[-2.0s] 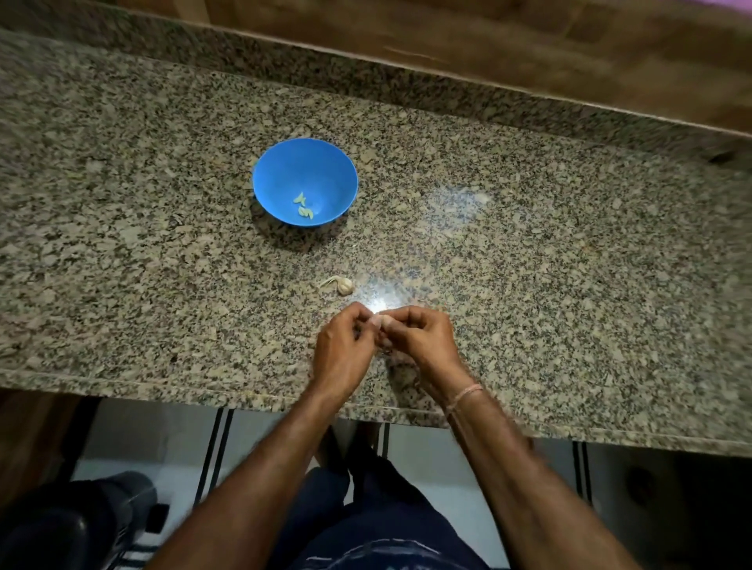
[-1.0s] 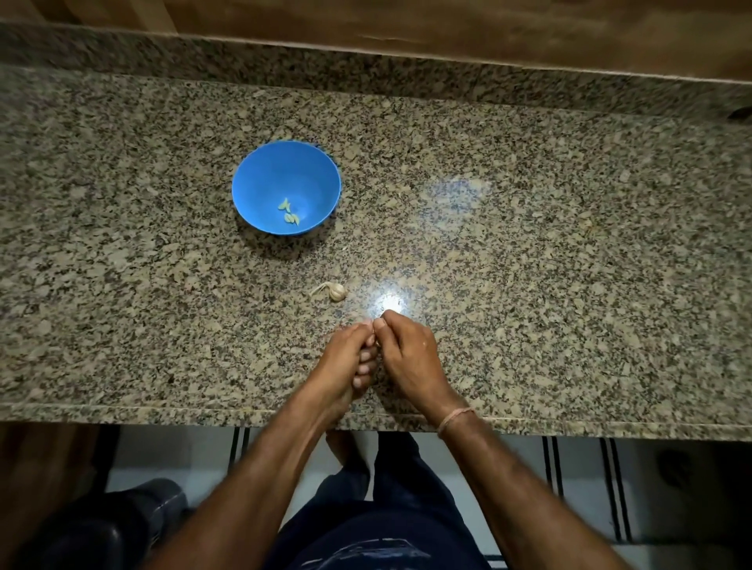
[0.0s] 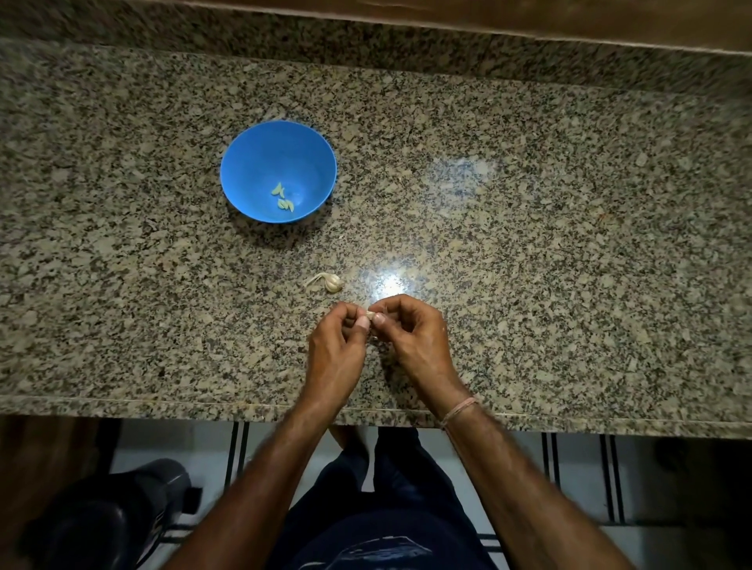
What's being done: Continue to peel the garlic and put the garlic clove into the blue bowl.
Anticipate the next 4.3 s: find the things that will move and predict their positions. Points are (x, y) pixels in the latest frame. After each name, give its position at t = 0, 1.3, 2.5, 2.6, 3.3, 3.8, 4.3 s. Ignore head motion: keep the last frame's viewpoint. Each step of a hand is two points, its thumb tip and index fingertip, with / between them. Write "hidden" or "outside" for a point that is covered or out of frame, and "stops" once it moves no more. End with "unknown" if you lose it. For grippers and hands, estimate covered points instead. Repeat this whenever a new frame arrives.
right hand: (375, 317)/(374, 312) (376, 306)/(379, 329) (375, 308)/(368, 331) (379, 305)/(374, 330) (381, 304)/(376, 333) (385, 303)/(376, 326) (379, 317)/(383, 315)

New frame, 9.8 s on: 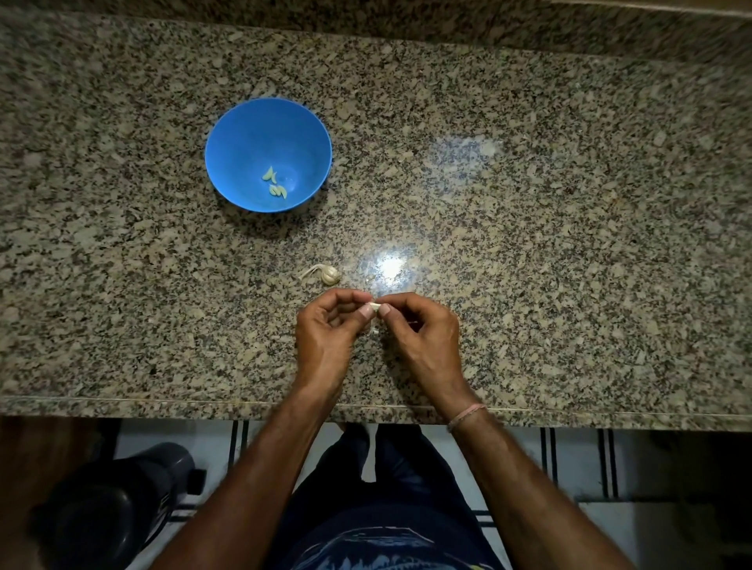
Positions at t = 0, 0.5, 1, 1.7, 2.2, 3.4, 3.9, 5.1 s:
left hand: (370, 312)/(367, 299) (372, 307)/(370, 309) (360, 297)/(370, 320) (372, 299)/(378, 326) (371, 297)/(376, 308) (373, 305)/(375, 309) (371, 303)/(375, 313) (374, 303)/(376, 300)
right hand: (386, 307)/(383, 299) (381, 310)/(380, 311) (379, 304)/(382, 317) (380, 298)/(385, 321) (385, 298)/(386, 306) (386, 312)/(385, 305) stops

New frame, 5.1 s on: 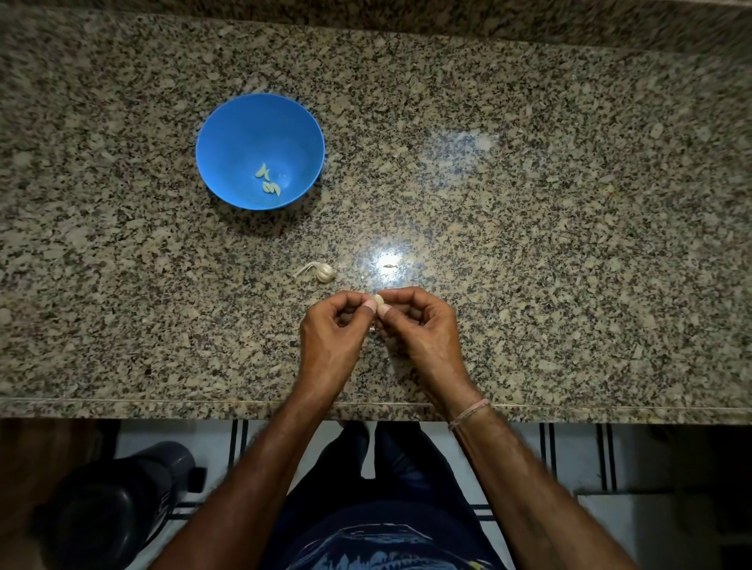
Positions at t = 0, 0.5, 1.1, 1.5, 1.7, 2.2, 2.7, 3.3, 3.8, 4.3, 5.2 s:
left hand: (370, 301)/(372, 298) (360, 289)/(370, 315) (370, 309)/(373, 303) (367, 304)/(365, 298) (366, 304)/(364, 299) (372, 302)/(371, 296) (381, 301)/(378, 302) (380, 301)/(379, 300) (382, 302)/(382, 301) (374, 294)/(385, 303) (377, 297)/(378, 297)
right hand: (382, 309)/(383, 297) (386, 312)/(377, 304) (378, 312)/(383, 307) (388, 312)/(381, 312) (391, 307)/(386, 287) (395, 297)/(392, 298) (395, 291)/(394, 310) (396, 302)/(392, 289) (397, 307)/(396, 289) (389, 311)/(391, 291) (388, 309)/(389, 298)

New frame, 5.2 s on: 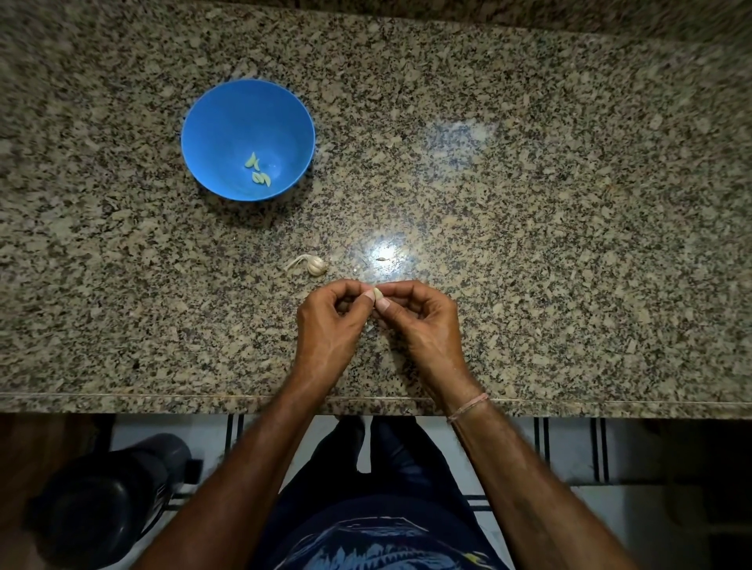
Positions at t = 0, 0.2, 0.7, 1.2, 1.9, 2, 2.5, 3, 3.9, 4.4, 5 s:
garlic clove: (377, 294) (379, 293) (384, 292) (379, 294) (381, 293) (380, 292) (380, 297) (393, 290) (383, 298) (391, 295) (275, 286)
left hand: (369, 290)/(370, 290) (369, 288)/(369, 295) (378, 286)/(375, 283) (368, 292)/(366, 292) (366, 290)/(369, 294) (371, 293)/(373, 285) (373, 293)/(374, 295) (375, 292)/(372, 284) (372, 292)/(373, 291) (362, 289)/(366, 280) (277, 292)/(275, 281)
right hand: (380, 303)/(381, 292) (381, 303)/(380, 290) (391, 296)/(389, 289) (378, 302)/(376, 286) (382, 302)/(384, 285) (382, 302)/(384, 285) (382, 302)/(386, 293) (398, 297)/(400, 289) (389, 301)/(392, 288) (401, 298)/(404, 286) (388, 314)/(400, 280)

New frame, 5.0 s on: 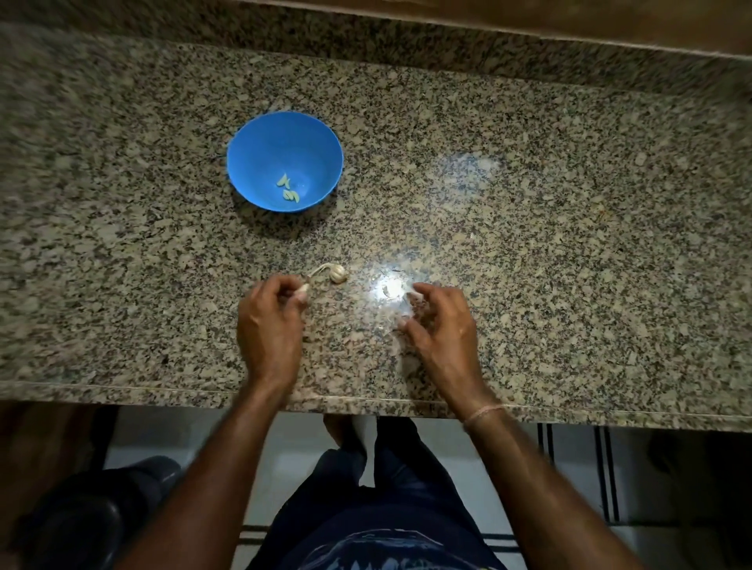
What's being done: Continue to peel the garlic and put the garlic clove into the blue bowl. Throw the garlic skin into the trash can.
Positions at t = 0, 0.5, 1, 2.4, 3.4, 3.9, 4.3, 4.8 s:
garlic clove: (302, 289) (287, 311) (287, 311) (287, 311) (287, 311) (287, 311) (287, 311) hidden
papery garlic skin: hidden hidden hidden (347, 315) (347, 325) (341, 332) (220, 418) outside
papery garlic skin: hidden hidden hidden hidden hidden hidden (249, 392) outside
left hand: (304, 294)/(303, 284) (384, 321)/(371, 299) (388, 307)/(370, 279) (344, 315)/(344, 311) (347, 323)/(346, 322) (341, 328)/(340, 328) (224, 412)/(221, 423) outside
right hand: (405, 318)/(417, 287) (419, 304)/(423, 275) (480, 258)/(482, 225) (373, 286)/(368, 246) (380, 316)/(369, 286) (373, 303)/(371, 296) (253, 394)/(251, 413) outside

